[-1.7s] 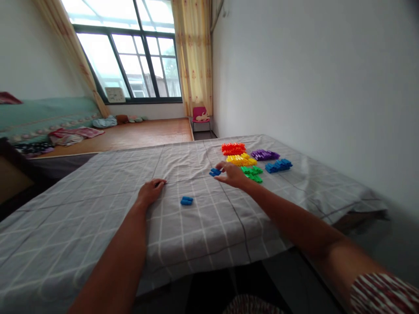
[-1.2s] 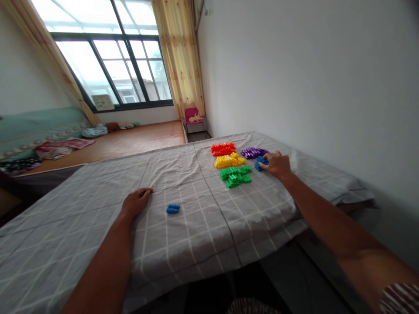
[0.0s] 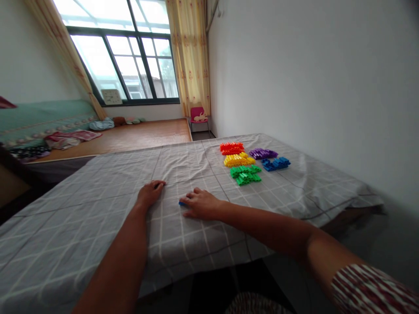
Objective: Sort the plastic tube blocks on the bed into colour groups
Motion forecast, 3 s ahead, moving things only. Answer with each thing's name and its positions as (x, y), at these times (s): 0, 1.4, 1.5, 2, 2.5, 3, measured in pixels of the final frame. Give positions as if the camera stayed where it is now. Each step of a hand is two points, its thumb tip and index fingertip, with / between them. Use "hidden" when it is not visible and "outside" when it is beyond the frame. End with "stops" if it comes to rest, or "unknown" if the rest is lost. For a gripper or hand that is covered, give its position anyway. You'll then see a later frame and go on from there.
right hand: (185, 212)/(182, 201) (281, 150)/(282, 149) (271, 151)/(272, 150) (264, 158)/(265, 156) (267, 160)/(271, 157) (275, 155)/(277, 155)

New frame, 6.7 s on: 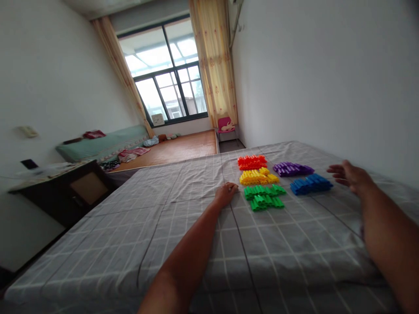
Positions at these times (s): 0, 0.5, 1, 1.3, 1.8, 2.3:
group of blue tube blocks: (311, 184) (310, 185) (310, 184) (297, 188) (257, 194) (204, 189)
group of green tube blocks: (264, 197) (265, 196) (268, 195) (267, 196) (244, 192) (218, 195)
left hand: (238, 188)/(239, 188) (259, 204)/(256, 188) (264, 212)/(261, 188) (263, 212)/(260, 187) (244, 200)/(244, 182) (194, 192)/(195, 187)
right hand: (342, 165)/(330, 170) (324, 169)/(324, 180) (316, 168)/(316, 179) (292, 175)/(297, 182) (245, 185)/(248, 183) (200, 174)/(202, 176)

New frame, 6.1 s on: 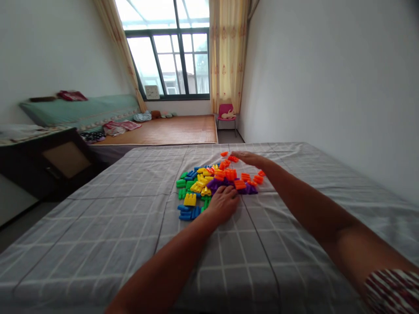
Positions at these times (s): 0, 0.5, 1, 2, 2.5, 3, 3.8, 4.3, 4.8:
left hand: (237, 204)/(241, 202) (200, 174)/(201, 173) (178, 166)/(187, 168) unknown
right hand: (232, 155)/(230, 157) (233, 172)/(237, 170) (188, 171)/(187, 170) (203, 172)/(207, 169) (231, 162)/(232, 158) (261, 185)/(257, 178) (209, 187)/(206, 172) (234, 202)/(230, 193) (250, 176)/(248, 175)

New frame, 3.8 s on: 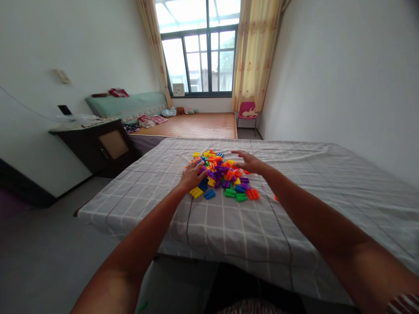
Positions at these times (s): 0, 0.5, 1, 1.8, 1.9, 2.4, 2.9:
pile of mixed-colour tube blocks: (221, 174) (222, 176) (224, 178) (233, 182) (233, 183) (239, 180) (238, 179)
right hand: (235, 170)/(232, 158) (256, 185)/(252, 179) (271, 168)/(268, 167) (270, 166)/(267, 168) (270, 167)/(267, 168) (270, 168)/(267, 167) (270, 170)/(266, 168)

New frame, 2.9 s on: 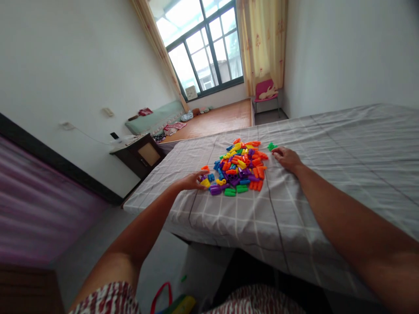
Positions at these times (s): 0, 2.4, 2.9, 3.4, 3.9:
green tube block: (272, 147) (272, 147) (263, 149) hidden hidden
left hand: (206, 189)/(209, 173) (216, 154)/(221, 155) (217, 155)/(222, 157) (217, 154)/(220, 152) (217, 153)/(221, 152)
right hand: (274, 155)/(272, 153) (293, 148)/(291, 148) (262, 145)/(263, 144) (235, 143)/(237, 146) unknown

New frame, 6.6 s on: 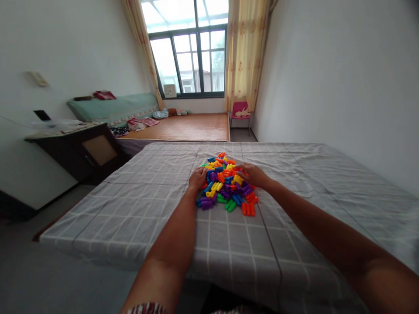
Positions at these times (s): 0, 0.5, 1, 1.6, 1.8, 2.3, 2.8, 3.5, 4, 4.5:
orange tube block: hidden (213, 182) (211, 182) (266, 160) (267, 161) (268, 161) (264, 159) stops
right hand: (238, 173)/(235, 169) (237, 172)/(234, 164) (215, 185)/(208, 179) (265, 161)/(266, 157) (268, 161)/(269, 158) (269, 164)/(268, 159) (268, 162)/(264, 159) (264, 164)/(263, 158) (264, 161)/(262, 157) (258, 177)/(255, 172)

